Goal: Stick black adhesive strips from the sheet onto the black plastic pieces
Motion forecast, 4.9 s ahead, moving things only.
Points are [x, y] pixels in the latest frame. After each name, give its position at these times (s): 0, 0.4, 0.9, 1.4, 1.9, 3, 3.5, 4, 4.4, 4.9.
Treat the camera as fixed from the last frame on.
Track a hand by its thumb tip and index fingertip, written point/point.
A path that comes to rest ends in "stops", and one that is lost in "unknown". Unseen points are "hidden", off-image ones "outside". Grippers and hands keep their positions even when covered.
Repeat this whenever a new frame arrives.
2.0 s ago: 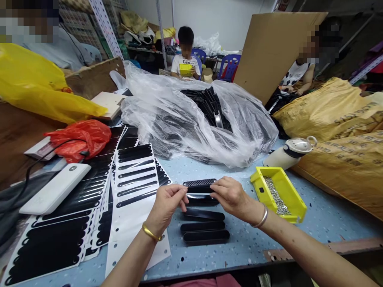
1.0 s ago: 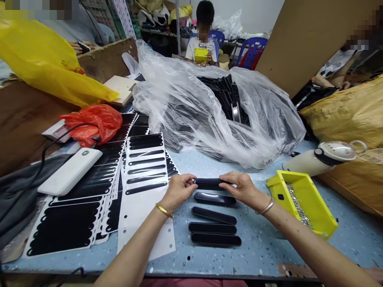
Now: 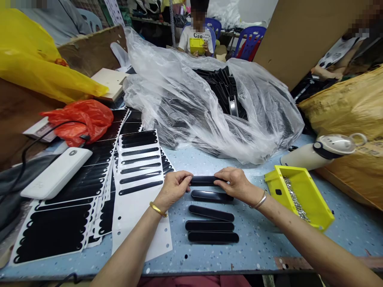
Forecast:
black plastic piece: [204, 182] [204, 181] [205, 181] [205, 181] [205, 181] [205, 181] [211, 182] [216, 193] [216, 198] [217, 197]
black plastic piece: [212, 196] [212, 196] [212, 196] [212, 196] [212, 196] [212, 196] [212, 196] [212, 196] [210, 205] [212, 202]
black adhesive strip: [204, 180] [204, 180] [205, 180] [205, 179] [205, 179] [204, 179] [210, 180] [215, 191] [215, 195] [216, 194]
left hand: [193, 177]/[195, 178] [195, 176]/[195, 179] [195, 176]/[195, 179] [195, 175]/[194, 179] [196, 175]/[194, 178] [196, 176]/[194, 178] [196, 176]/[195, 177] [199, 187]/[200, 191] [196, 203]/[196, 191] [193, 228]/[195, 193]
right hand: [215, 181]/[213, 179] [215, 181]/[212, 179] [215, 181]/[212, 177] [215, 183]/[212, 177] [215, 183]/[212, 177] [216, 183]/[212, 176] [227, 173]/[227, 178] [235, 192]/[232, 198] [236, 213]/[234, 197] [232, 233]/[235, 201]

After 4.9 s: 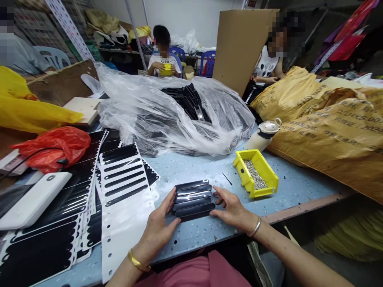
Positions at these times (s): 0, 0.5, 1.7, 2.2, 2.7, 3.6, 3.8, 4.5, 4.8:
black plastic piece: [193, 185] [192, 185] [191, 190] hidden hidden [190, 158] [190, 158] [190, 167] [189, 166]
black plastic piece: [193, 195] [192, 193] [190, 196] hidden hidden [190, 169] [190, 167] [190, 172] [189, 171]
black plastic piece: [194, 203] [193, 200] hidden hidden hidden [191, 175] [191, 173] [191, 177] [192, 177]
black plastic piece: [194, 210] [193, 206] hidden hidden hidden [191, 184] stops
black plastic piece: [195, 215] [194, 212] hidden hidden hidden [192, 194] stops
right hand: [211, 213]/[209, 186] [205, 181]/[205, 184] unknown

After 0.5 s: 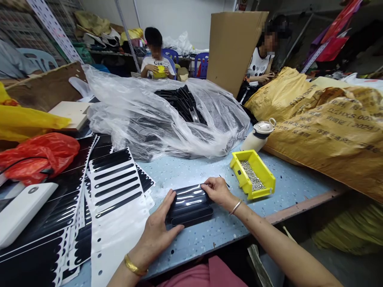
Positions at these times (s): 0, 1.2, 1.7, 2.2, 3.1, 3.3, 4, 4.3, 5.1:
black plastic piece: [188, 190] [188, 195] hidden hidden [185, 162] [186, 161] [186, 171] stops
black plastic piece: [189, 198] [187, 201] hidden hidden [186, 172] [186, 170] [186, 176] stops
black plastic piece: [190, 206] hidden hidden hidden [187, 179] [187, 177] [188, 181] stops
black plastic piece: [190, 212] hidden hidden hidden [187, 189] [187, 189] [187, 189] [189, 190] [189, 185]
black plastic piece: [191, 218] hidden hidden hidden [189, 200] [189, 200] [189, 200] [189, 200] [189, 191]

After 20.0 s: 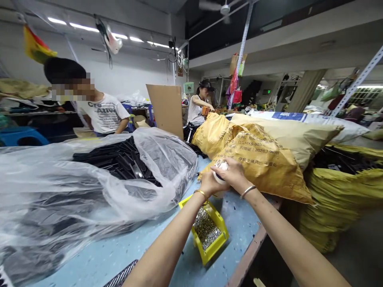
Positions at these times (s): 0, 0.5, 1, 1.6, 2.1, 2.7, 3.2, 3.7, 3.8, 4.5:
cream water bottle: [219, 177] [216, 188] [216, 194] stops
cream and navy bottle lid: [221, 166] [216, 173] [214, 183] stops
left hand: [229, 188]/[222, 176] [215, 192]/[209, 181] outside outside unknown
right hand: [212, 167]/[221, 167] [208, 172]/[216, 170] outside outside unknown

